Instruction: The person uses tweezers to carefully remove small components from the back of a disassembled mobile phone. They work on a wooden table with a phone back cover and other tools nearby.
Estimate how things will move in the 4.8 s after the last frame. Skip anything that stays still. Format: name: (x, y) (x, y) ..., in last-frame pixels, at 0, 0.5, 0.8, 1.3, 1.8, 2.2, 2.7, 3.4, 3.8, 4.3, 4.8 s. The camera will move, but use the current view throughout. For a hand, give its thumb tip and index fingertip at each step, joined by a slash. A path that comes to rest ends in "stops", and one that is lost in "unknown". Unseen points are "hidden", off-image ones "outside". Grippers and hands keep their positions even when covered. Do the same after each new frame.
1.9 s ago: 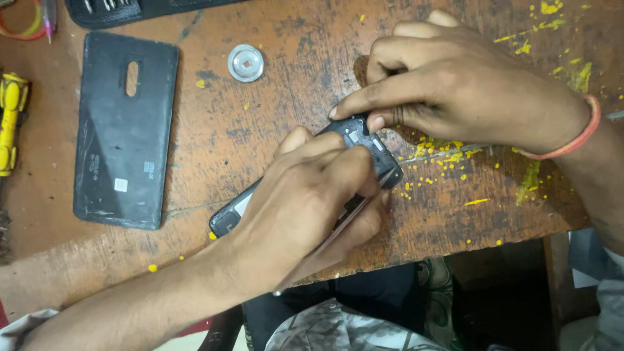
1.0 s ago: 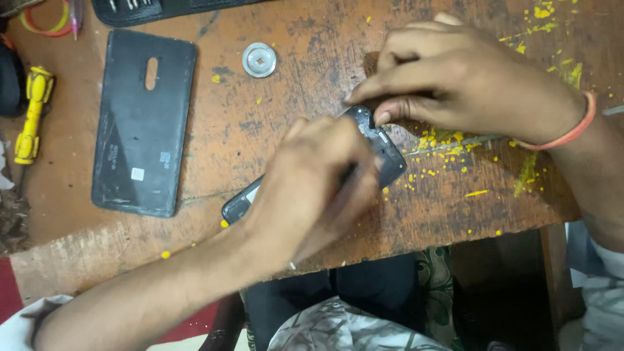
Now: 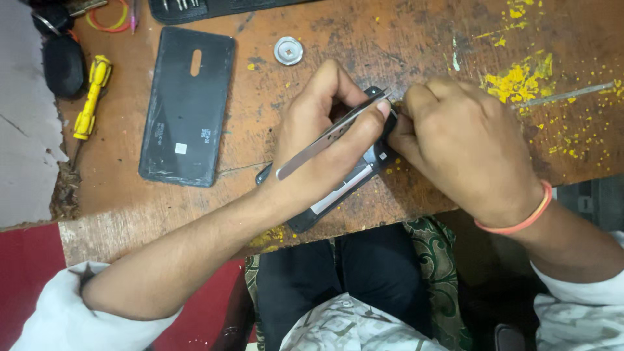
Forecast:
metal tweezers: (331, 135) (356, 162) (365, 168) (370, 178) (367, 173) (373, 181) (369, 178) (370, 182) stops
left hand: (381, 109)/(356, 111) (393, 142)/(369, 132) (389, 152)/(377, 137) (397, 165)/(389, 144) (403, 153)/(391, 143) (398, 165)/(394, 150) (399, 160)/(395, 147) (399, 164)/(391, 147) (398, 163)/(391, 155) (398, 166)/(392, 149) (397, 163)/(388, 153)
right hand: (395, 137)/(420, 118) (444, 88)/(445, 76) (413, 107)/(370, 88) (394, 108)/(365, 90) (393, 109)/(367, 93) (394, 109)/(370, 91) (393, 111)/(369, 96) stops

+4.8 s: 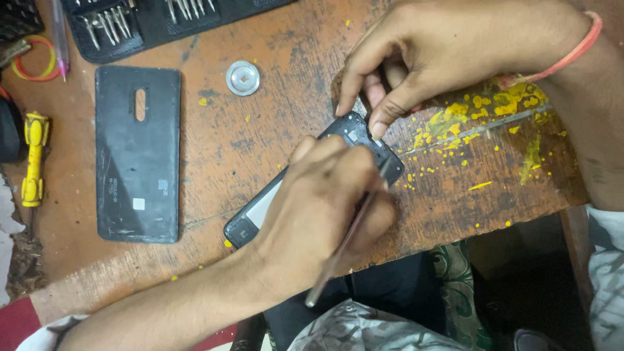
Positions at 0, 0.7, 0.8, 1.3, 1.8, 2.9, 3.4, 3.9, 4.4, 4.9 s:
left hand: (383, 202)/(368, 196) (386, 215)/(373, 202) (386, 206)/(373, 189) (388, 208)/(373, 196) (385, 205)/(372, 193) (376, 220)/(378, 209) (377, 220)/(389, 201) (379, 207)/(376, 193) (382, 200)/(374, 189) (389, 201)/(377, 187)

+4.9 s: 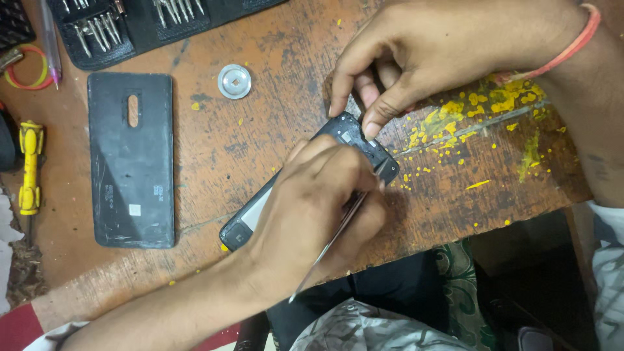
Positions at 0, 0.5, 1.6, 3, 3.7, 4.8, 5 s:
left hand: (383, 201)/(369, 188) (377, 210)/(368, 199) (383, 211)/(369, 201) (372, 213)/(371, 197) (375, 213)/(368, 198) (374, 214)/(370, 203) (377, 216)/(373, 202)

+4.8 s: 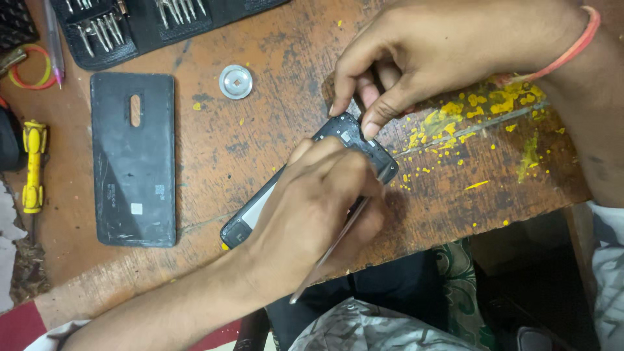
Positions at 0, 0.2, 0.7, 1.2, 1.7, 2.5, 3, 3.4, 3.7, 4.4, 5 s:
metal tweezers: (341, 234) (342, 233) (340, 233) (304, 202) (316, 204) (326, 219) (326, 220) (335, 228) (342, 227) stops
left hand: (373, 212)/(370, 200) (377, 214)/(373, 200) (374, 211)/(375, 195) (359, 165)/(342, 165) (372, 169)/(349, 168) (373, 182)/(345, 183) (370, 181)/(346, 172) (380, 203)/(366, 196) (384, 212)/(373, 199) (379, 213)/(372, 200) (379, 215)/(378, 202)
right hand: (369, 137)/(345, 114) (369, 137)/(346, 112) (387, 129)/(375, 109) (414, 160)/(410, 138) (402, 162)/(416, 155) (398, 168)/(423, 177) (403, 171)/(425, 176) (445, 176)/(459, 179) (436, 155)/(419, 119) (359, 92)/(341, 88) (364, 57)/(359, 55)

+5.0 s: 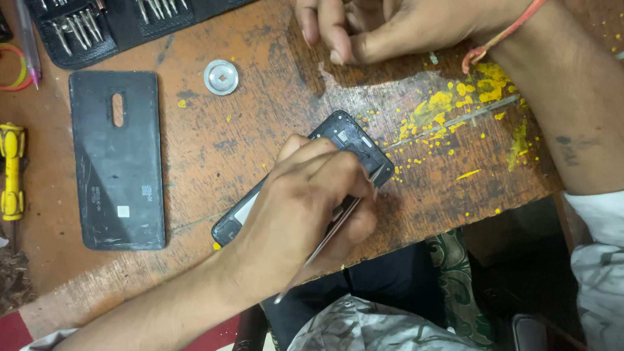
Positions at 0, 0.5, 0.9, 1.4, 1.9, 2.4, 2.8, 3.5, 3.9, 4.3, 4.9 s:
metal tweezers: (330, 234) (329, 234) (325, 236) (329, 235) (331, 236) (329, 234) (326, 231) (321, 220) (314, 220) stops
left hand: (366, 216)/(363, 204) (365, 215)/(361, 206) (366, 215)/(361, 207) (364, 210)/(357, 206) (367, 215)/(360, 204) (369, 211)/(362, 200) (363, 204)/(358, 185) (360, 192)/(351, 176) (355, 189)/(347, 179) (362, 196)/(350, 189) (354, 191)/(348, 179)
right hand: (345, 58)/(340, 56) (345, 127)/(308, 102) (347, 127)/(309, 104) (347, 128)/(312, 104) (344, 128)/(327, 110) (345, 125)/(337, 116) (348, 126)/(339, 116) (343, 116)/(337, 113) (346, 117)/(331, 114) (347, 117)/(335, 113) (346, 119)/(328, 116)

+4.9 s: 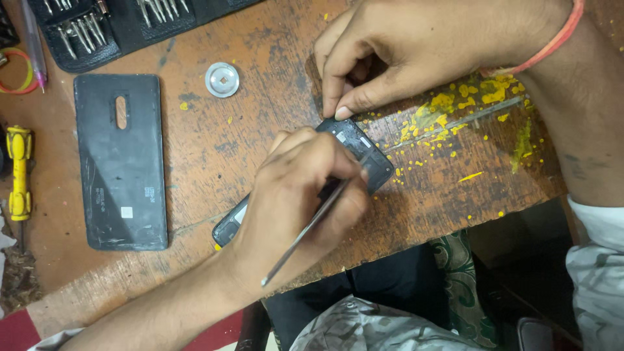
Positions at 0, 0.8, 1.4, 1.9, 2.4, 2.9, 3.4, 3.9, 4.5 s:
metal tweezers: (315, 220) (322, 223) (326, 228) (326, 229) (324, 231) (328, 232) (339, 237) (325, 230) (295, 209)
left hand: (357, 192)/(351, 180) (363, 197)/(349, 185) (361, 199)/(350, 186) (362, 199)/(354, 187) (360, 201)/(353, 183) (364, 204)/(356, 182) (365, 213)/(356, 203) (358, 199)/(352, 184) (337, 162)/(317, 161)
right hand: (349, 120)/(332, 117) (348, 119)/(337, 116) (347, 119)/(337, 116) (347, 121)/(339, 118) (346, 122)/(339, 115) (349, 121)/(338, 118) (349, 119)/(341, 116) (350, 121)/(336, 117) (358, 126)/(353, 124)

